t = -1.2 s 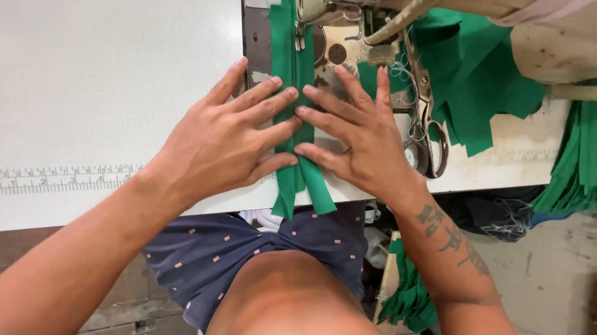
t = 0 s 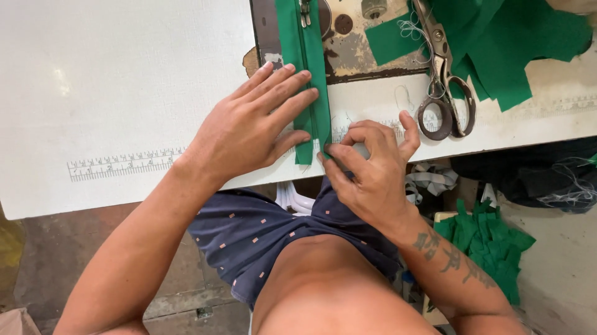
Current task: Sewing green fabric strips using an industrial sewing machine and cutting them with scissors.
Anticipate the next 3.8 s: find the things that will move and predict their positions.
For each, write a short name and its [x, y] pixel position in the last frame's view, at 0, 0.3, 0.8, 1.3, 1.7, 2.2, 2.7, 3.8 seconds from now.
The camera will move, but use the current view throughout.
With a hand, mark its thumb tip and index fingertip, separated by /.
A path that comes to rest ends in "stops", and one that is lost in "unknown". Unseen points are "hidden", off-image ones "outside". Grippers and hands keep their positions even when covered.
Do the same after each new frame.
green fabric strip with zipper: [302, 45] [303, 47] [300, 43] [300, 27] [295, 1] outside outside outside
left hand: [310, 135]/[314, 93] [310, 136]/[314, 101] [310, 138]/[309, 97] [307, 127]/[310, 92] [299, 99]/[303, 74] [304, 112]/[303, 84] [306, 111]/[301, 84] outside
right hand: [322, 150]/[331, 155] [319, 159]/[341, 156] [316, 124]/[309, 82] [318, 117]/[309, 83] [317, 100]/[306, 65] [314, 124]/[307, 88] [317, 126]/[308, 88] [310, 102]/[307, 46]

